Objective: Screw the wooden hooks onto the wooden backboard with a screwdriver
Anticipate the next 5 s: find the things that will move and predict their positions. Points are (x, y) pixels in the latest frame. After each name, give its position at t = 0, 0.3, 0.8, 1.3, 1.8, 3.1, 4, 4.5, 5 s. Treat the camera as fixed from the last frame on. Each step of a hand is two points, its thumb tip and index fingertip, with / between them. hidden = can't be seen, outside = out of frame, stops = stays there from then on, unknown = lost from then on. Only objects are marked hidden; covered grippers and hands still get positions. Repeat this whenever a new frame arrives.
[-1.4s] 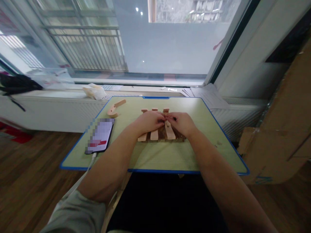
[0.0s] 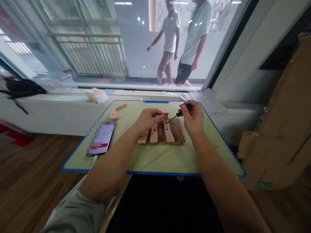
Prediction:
black-handled screwdriver: (180, 113) (179, 113) (177, 112) (177, 109) (175, 111) (172, 110) (174, 110) (174, 110) (177, 111)
left hand: (165, 116)/(165, 117) (167, 117)/(166, 119) (172, 116)/(173, 112) (173, 114)/(172, 114) (172, 115)/(171, 112) (171, 114)/(169, 114) (172, 116)/(172, 115) (172, 115)/(172, 116) (171, 114)/(174, 114)
right hand: (182, 106)/(184, 104) (181, 107)/(182, 105) (179, 111)/(179, 98) (177, 111)/(180, 97) (176, 109)/(176, 103) (171, 112)/(174, 107) (173, 111)/(175, 106) (173, 111)/(174, 105) (174, 111)/(177, 104)

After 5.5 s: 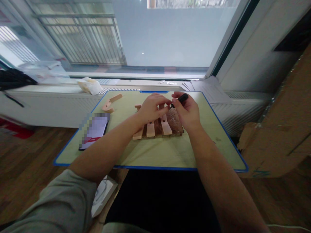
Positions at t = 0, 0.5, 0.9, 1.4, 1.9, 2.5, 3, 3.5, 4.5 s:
black-handled screwdriver: (177, 102) (174, 100) (173, 99) (173, 100) (173, 100) (172, 100) (166, 96) (164, 96) (164, 96)
left hand: (169, 107)/(171, 106) (170, 107)/(172, 105) (171, 107)/(172, 106) (172, 107)/(173, 104) (172, 107)/(172, 103) (171, 106)/(172, 100) (165, 101)/(165, 101) (162, 100)/(166, 100) (163, 101)/(163, 103)
right hand: (173, 99)/(173, 94) (172, 100)/(172, 95) (172, 100)/(173, 95) (172, 100)/(174, 95) (171, 101)/(175, 98) (170, 102)/(170, 94) (162, 97)/(163, 94) (165, 95)/(163, 89) (160, 96)/(163, 91)

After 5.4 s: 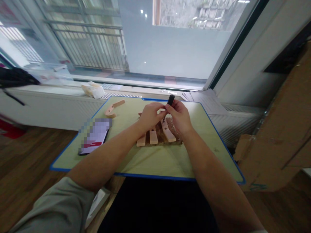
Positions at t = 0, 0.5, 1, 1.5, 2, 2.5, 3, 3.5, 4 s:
left hand: (167, 111)/(168, 109) (165, 111)/(168, 112) (168, 111)/(169, 110) (167, 111)/(169, 111) (167, 112)/(168, 112) (167, 111)/(168, 111) (168, 112)/(168, 112) (167, 112)/(167, 116) (168, 113)/(165, 117)

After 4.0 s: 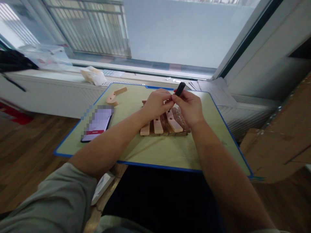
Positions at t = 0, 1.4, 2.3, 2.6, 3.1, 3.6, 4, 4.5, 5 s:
left hand: (174, 101)/(171, 106) (175, 101)/(171, 106) (175, 100)/(175, 103) (176, 99)/(174, 101) (177, 99)/(174, 99) (176, 101)/(175, 99) (174, 100)/(175, 101) (173, 111)/(169, 109) (177, 101)/(177, 99)
right hand: (172, 96)/(171, 91) (175, 95)/(173, 89) (175, 95)/(175, 88) (174, 95)/(173, 88) (174, 94)/(176, 91) (178, 94)/(176, 89) (174, 95)/(177, 90) (176, 93)/(178, 89) (177, 92)/(175, 88)

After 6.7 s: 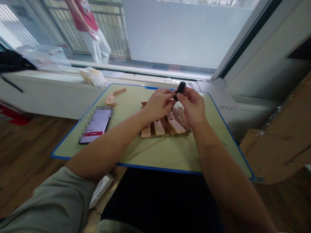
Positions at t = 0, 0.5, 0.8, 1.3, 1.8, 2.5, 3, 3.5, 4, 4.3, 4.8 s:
left hand: (175, 102)/(176, 101) (175, 103)/(177, 103) (168, 103)/(175, 100) (170, 102)/(176, 102) (169, 102)/(173, 101) (169, 102)/(173, 102) (169, 102)/(171, 103) (167, 98)/(175, 93) (176, 102)/(175, 100) (177, 104)/(173, 105) (177, 105)/(173, 108)
right hand: (176, 94)/(177, 90) (176, 94)/(177, 91) (180, 91)/(182, 89) (182, 91)/(184, 90) (182, 92)/(185, 91) (176, 95)/(176, 93) (175, 94)/(175, 93) (174, 95)/(175, 93) (177, 94)/(178, 85) (174, 95)/(179, 91) (178, 95)/(175, 92)

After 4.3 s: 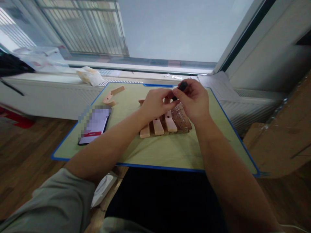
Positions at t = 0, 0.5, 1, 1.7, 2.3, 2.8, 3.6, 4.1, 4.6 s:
right hand: (173, 91)/(178, 86) (177, 90)/(174, 87) (180, 89)/(177, 83) (174, 93)/(176, 85) (173, 94)/(178, 82) (174, 93)/(177, 84) (173, 92)/(174, 84) (173, 94)/(178, 84) (175, 91)/(177, 87)

